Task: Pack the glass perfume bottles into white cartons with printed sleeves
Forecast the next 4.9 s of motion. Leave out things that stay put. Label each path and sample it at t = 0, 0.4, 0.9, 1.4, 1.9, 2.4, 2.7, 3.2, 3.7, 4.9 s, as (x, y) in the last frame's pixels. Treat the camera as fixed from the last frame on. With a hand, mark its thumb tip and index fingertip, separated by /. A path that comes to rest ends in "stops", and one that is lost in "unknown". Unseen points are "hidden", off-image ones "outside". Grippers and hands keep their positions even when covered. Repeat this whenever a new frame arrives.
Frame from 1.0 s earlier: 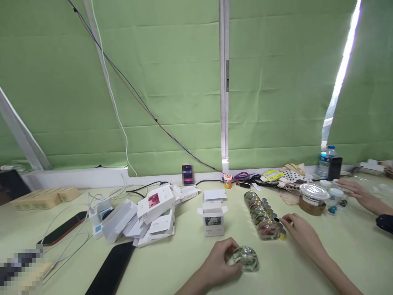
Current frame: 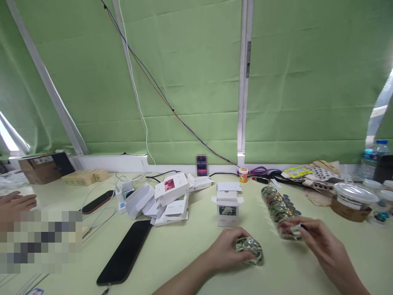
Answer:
round glass perfume bottle with green label: (250, 250) (251, 249) (250, 249) (246, 248) (243, 250) (243, 248) (242, 248) (242, 248) (242, 249) (242, 252)
small silver bottle cap: (296, 230) (275, 252) (275, 250) (264, 236) (252, 232) (251, 232) (251, 233) (251, 233) (250, 235) (252, 240)
left hand: (257, 259)/(253, 243) (257, 257)/(254, 242) (256, 261)/(249, 242) (255, 248)/(249, 233) (248, 239)/(242, 235) (250, 239)/(241, 234) (249, 239)/(241, 234) (249, 238)/(241, 235) (250, 241)/(242, 236) (251, 248)/(244, 239)
right hand: (302, 229)/(296, 227) (275, 252)/(267, 250) (284, 252)/(278, 242) (267, 236)/(261, 235) (254, 229)/(251, 225) (253, 230)/(251, 225) (254, 231)/(251, 226) (253, 230)/(250, 226) (252, 232)/(249, 229) (250, 231)/(254, 242)

